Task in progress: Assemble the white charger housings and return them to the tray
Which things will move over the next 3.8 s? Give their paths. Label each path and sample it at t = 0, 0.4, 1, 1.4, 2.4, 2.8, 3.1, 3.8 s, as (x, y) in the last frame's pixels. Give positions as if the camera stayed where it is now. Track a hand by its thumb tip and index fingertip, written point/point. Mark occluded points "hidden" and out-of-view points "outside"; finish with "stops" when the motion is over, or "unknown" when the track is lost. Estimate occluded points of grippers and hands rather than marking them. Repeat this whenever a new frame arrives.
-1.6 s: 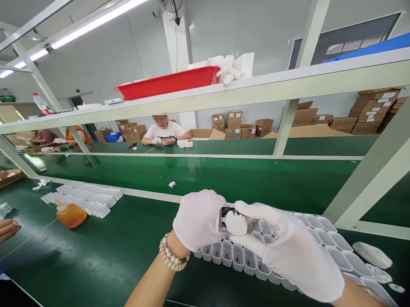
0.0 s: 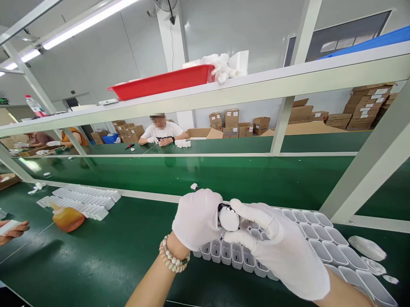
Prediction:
white plastic charger housing: (220, 217) (221, 223) (218, 221) (222, 223) hidden hidden (269, 199) (269, 199)
white and black charger circuit module: (194, 186) (194, 186) (194, 186) (194, 186) (194, 186) (197, 214) (200, 243) (212, 257)
white plastic charger housing: hidden hidden hidden hidden (199, 244) (194, 242) (199, 254) (205, 260)
left hand: (221, 214)/(215, 213) (226, 217)/(217, 216) (228, 215)/(220, 217) (235, 230)/(231, 216) (198, 258)/(200, 249) (196, 246)/(190, 255) (205, 261)/(201, 248) (216, 271)/(211, 248)
right hand: (230, 227)/(225, 218) (225, 230)/(228, 233) (213, 241)/(227, 241) (222, 243)/(217, 221) (247, 192)/(250, 187) unknown

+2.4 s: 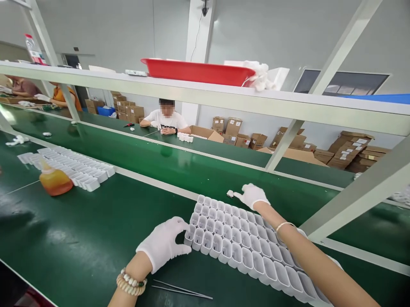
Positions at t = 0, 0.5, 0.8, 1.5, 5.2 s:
white and black charger circuit module: (230, 194) (228, 208) (225, 226) (218, 243) hidden
white plastic charger housing: (190, 234) (189, 231) (195, 240) (200, 246) (285, 197)
left hand: (185, 246)/(188, 239) (187, 235)/(181, 242) (198, 249)/(200, 237) (206, 259)/(208, 238) (194, 207)/(197, 201)

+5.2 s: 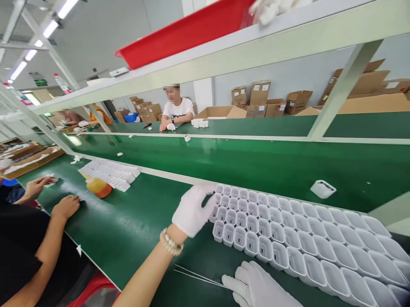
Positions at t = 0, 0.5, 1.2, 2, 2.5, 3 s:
metal tweezers: (200, 276) (201, 269) (209, 238) (214, 250) (199, 265) (199, 269)
left hand: (212, 199)/(214, 192) (203, 180)/(203, 181) stops
right hand: (233, 287)/(223, 278) (231, 285)/(235, 297) outside outside outside outside

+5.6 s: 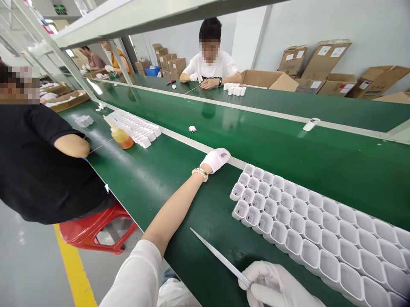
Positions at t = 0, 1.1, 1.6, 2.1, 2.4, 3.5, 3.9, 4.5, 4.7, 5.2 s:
metal tweezers: (220, 257) (224, 255) (223, 252) (224, 251) (225, 249) hidden hidden (213, 224) stops
white and black charger circuit module: (192, 129) (192, 129) (192, 129) (192, 129) (192, 129) (192, 129) (192, 129) (192, 129) (206, 133) (243, 145)
left hand: (229, 157)/(228, 158) (230, 157)/(228, 158) (229, 157)/(228, 158) (229, 158)/(228, 159) (229, 157)/(228, 159) (229, 160)/(230, 158) (241, 172)/(248, 172) (241, 171)/(242, 169) (249, 173)/(241, 173) (254, 176)/(251, 165)

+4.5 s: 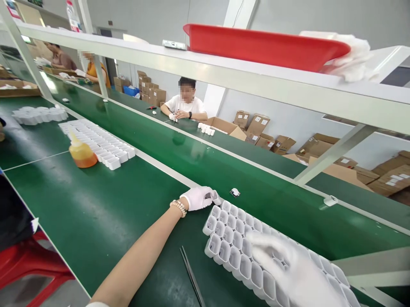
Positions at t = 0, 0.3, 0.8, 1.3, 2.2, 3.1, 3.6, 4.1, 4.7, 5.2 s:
white and black charger circuit module: (235, 192) (242, 195) (252, 200) (261, 204) (387, 286) (347, 270) (330, 249) (329, 263) hidden hidden
white plastic charger housing: (217, 199) (217, 199) (219, 200) (214, 177) (398, 282) (394, 283) hidden hidden (359, 278) (270, 203)
left hand: (211, 202)/(212, 201) (218, 205)/(211, 205) (221, 208)/(219, 197) (222, 187)/(216, 167) (253, 234)/(289, 229) (252, 237)/(287, 235) (255, 231)/(279, 220) (267, 246)/(293, 239) (257, 242)/(282, 231) (205, 189)/(202, 189)
right hand: (248, 253)/(242, 242) (229, 192)/(229, 187) unknown

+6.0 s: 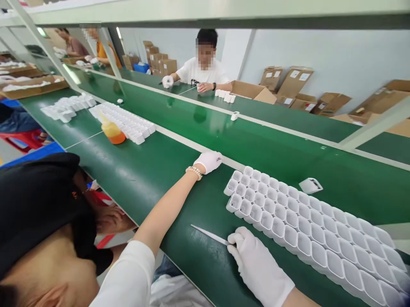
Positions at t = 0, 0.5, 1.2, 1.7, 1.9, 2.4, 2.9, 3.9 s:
metal tweezers: (211, 235) (220, 236) (221, 220) (222, 228) (220, 229) (224, 227) (226, 227) (225, 219)
right hand: (235, 243)/(234, 252) (239, 248)/(240, 257) (234, 244)/(235, 263) (235, 250)/(235, 266) (235, 250)/(235, 265) (236, 244)/(232, 259) (238, 253)/(229, 257) (233, 248)/(230, 262)

